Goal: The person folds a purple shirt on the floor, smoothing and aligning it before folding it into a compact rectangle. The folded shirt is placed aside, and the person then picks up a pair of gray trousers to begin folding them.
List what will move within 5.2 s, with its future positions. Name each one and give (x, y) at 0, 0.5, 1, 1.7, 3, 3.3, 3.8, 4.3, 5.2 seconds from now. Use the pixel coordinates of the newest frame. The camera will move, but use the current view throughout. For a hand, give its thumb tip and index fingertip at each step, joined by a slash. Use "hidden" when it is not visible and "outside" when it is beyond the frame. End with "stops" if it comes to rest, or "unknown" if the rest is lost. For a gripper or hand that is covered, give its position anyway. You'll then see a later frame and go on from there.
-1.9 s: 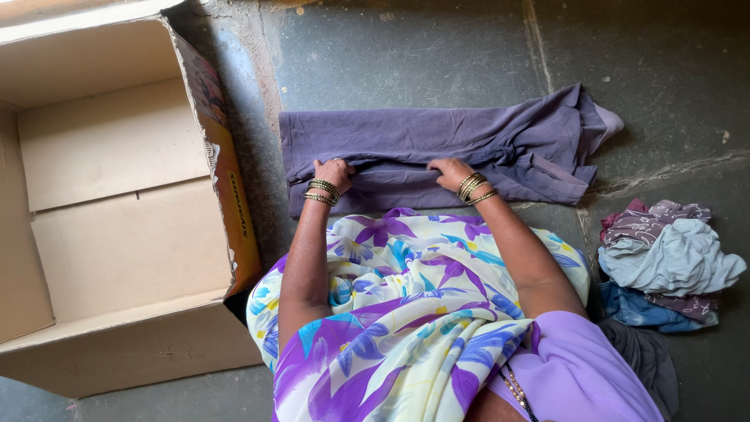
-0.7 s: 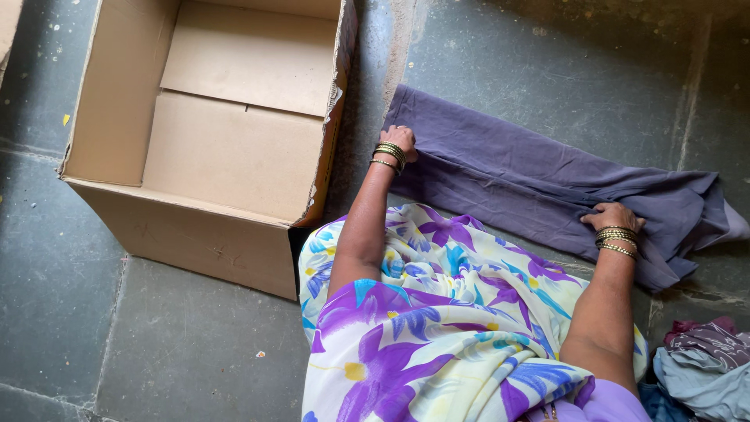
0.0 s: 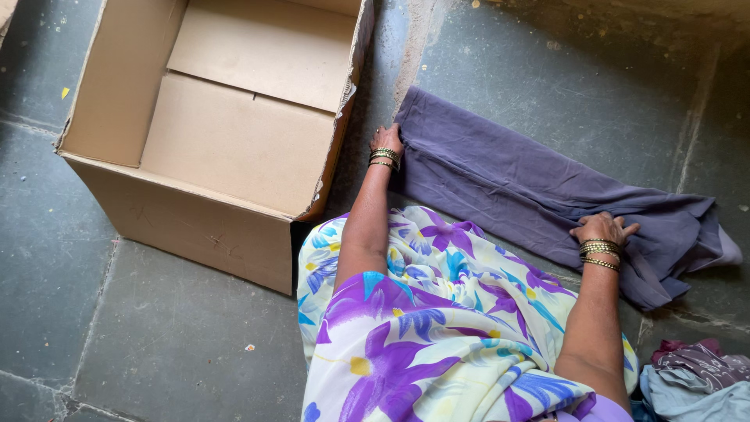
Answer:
purple polo shirt: (554, 197) (535, 200) (517, 195) (504, 195) (506, 183) (501, 184) (497, 187) (505, 190) (512, 185)
left hand: (394, 135)/(397, 127) (387, 135)/(385, 132) (396, 133)/(395, 122) (459, 189)/(469, 177) (462, 213)/(476, 194) (449, 240)/(460, 223) (446, 231)/(449, 219) (448, 231)/(451, 216) (537, 245)/(572, 211)
right hand: (570, 227)/(584, 217) (569, 229)/(571, 219) (555, 223)/(566, 224) (550, 227)/(559, 209) (619, 241)/(643, 242) (651, 232)/(658, 233) (637, 245)/(631, 239) (605, 278)/(599, 253) (599, 259)/(602, 249)

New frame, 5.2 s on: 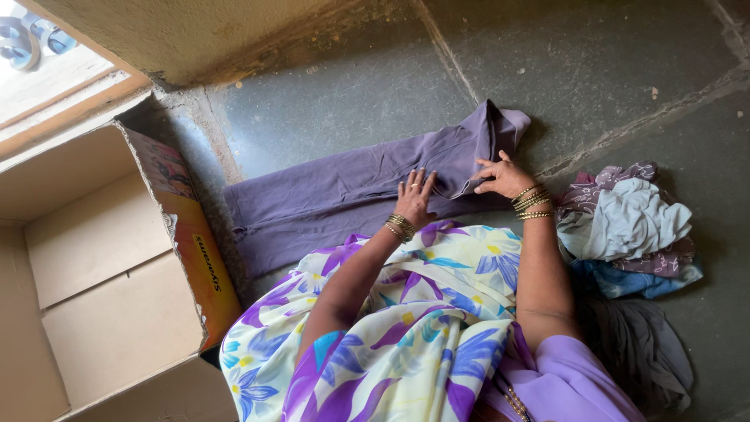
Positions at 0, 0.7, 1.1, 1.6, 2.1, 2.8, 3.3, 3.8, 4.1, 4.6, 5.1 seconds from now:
left hand: (432, 217)/(431, 175) (430, 190)/(424, 181) (422, 194)/(421, 183) (363, 168)/(355, 149) (367, 175)/(356, 153) (420, 204)/(428, 191) (418, 177)/(416, 169) (418, 166)/(413, 162) (419, 167)/(415, 165) (418, 171)/(415, 170) (406, 168)/(404, 165)
right hand: (478, 192)/(475, 183) (483, 160)/(482, 150) (479, 111)/(486, 110) (487, 103)/(505, 97) (457, 136)/(460, 123) (484, 182)/(490, 182) (486, 183)/(478, 162) (478, 158)/(476, 158) (469, 182)/(467, 168) (484, 152)/(483, 154) (492, 151)/(496, 153)

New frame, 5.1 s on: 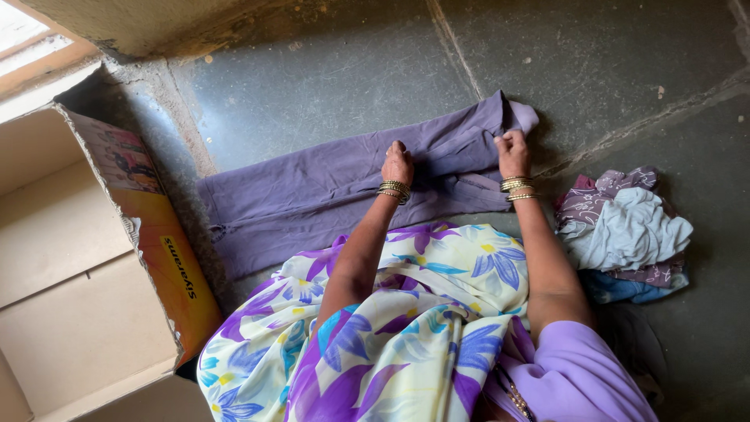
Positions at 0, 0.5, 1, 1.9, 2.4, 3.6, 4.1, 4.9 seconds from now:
left hand: (406, 148)/(403, 145) (417, 219)/(423, 195) (418, 222)/(429, 196) (442, 150)/(438, 137) (419, 191)/(417, 171) (423, 211)/(419, 173) stops
right hand: (501, 131)/(505, 133) (486, 181)/(498, 173) (502, 200)/(496, 188) (507, 135)/(508, 121) (500, 118)/(516, 103) (503, 178)/(521, 180) (511, 164)/(502, 153) (502, 164)/(510, 148)

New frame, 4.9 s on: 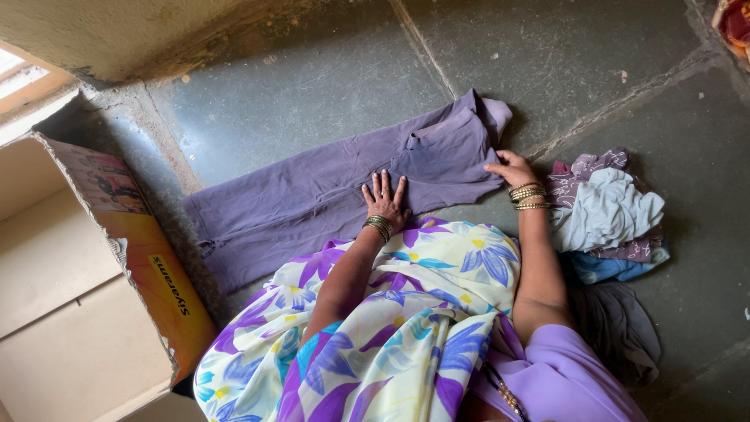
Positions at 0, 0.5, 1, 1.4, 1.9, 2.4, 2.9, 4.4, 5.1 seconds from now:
purple polo shirt: (348, 191) (348, 192) (349, 193) (347, 192) (358, 194) (357, 175) (360, 170) (334, 164) (375, 152)
left hand: (410, 212)/(403, 176) (409, 212)/(401, 175) (409, 213)/(400, 177) (409, 214)/(398, 175) (363, 228)/(356, 204) (225, 253)/(209, 255) (232, 238)/(222, 246) (211, 147)/(195, 134) (371, 208)/(364, 196)
right hand: (482, 166)/(490, 151) (472, 130)/(470, 126) (495, 151)/(499, 154) (488, 168)/(503, 166) (426, 178)/(423, 146) (412, 165)/(410, 130) (382, 195)/(370, 160) (392, 159)/(391, 136) (453, 133)/(460, 126)

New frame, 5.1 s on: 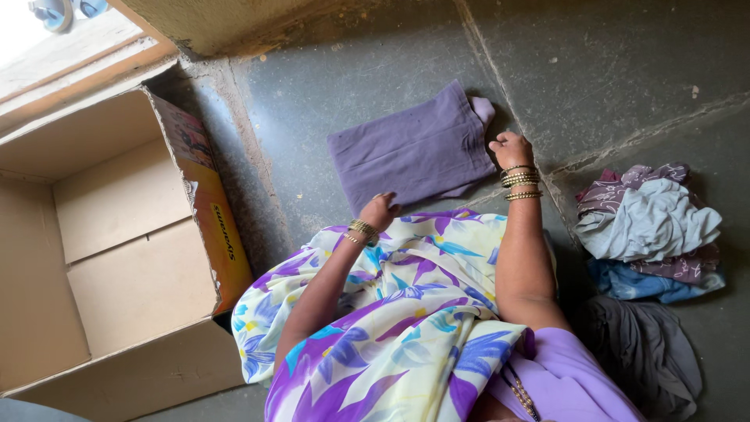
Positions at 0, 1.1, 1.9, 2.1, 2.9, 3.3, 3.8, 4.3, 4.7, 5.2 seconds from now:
left hand: (398, 206)/(394, 194) (352, 203)/(345, 180) (349, 200)/(337, 181) (342, 197)/(338, 180) (335, 191)/(342, 180) (334, 196)/(341, 182) (334, 197)/(340, 181) (330, 197)/(338, 185) (332, 209)/(340, 187) (331, 209)/(338, 188)
right hand: (489, 143)/(498, 138) (471, 147)/(472, 144) (467, 160)/(471, 151) (460, 151)/(465, 134) (465, 181)/(466, 146) (480, 174)/(485, 160) (474, 169)/(477, 148) (475, 199)/(480, 177) (493, 166)/(498, 161) (462, 162)/(457, 165)

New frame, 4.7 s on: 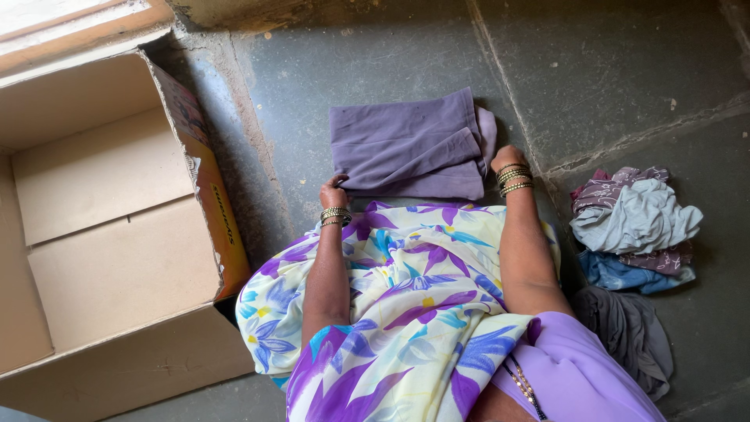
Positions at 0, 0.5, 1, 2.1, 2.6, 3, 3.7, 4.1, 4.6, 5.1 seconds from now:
purple polo shirt: (410, 148) (408, 150) (407, 147) (444, 132) (450, 143) (458, 140) (454, 139) (458, 143) (444, 139) (499, 248)
left hand: (338, 194)/(347, 173) (336, 195)/(344, 175) (338, 193)/(349, 179) (429, 134)/(418, 106) (465, 195)/(469, 172) (447, 191)/(454, 168) (447, 218)/(445, 213) (430, 224)/(435, 210) (405, 200)/(410, 192) (469, 233)/(490, 223)
right hand: (496, 161)/(500, 157) (469, 155)/(464, 158) (491, 147)/(491, 145) (485, 112)/(484, 105) (471, 128)/(482, 131) (485, 133)/(501, 122) (423, 137)/(448, 113) (422, 160)/(439, 124) (496, 166)/(490, 151) (552, 275)/(547, 252)

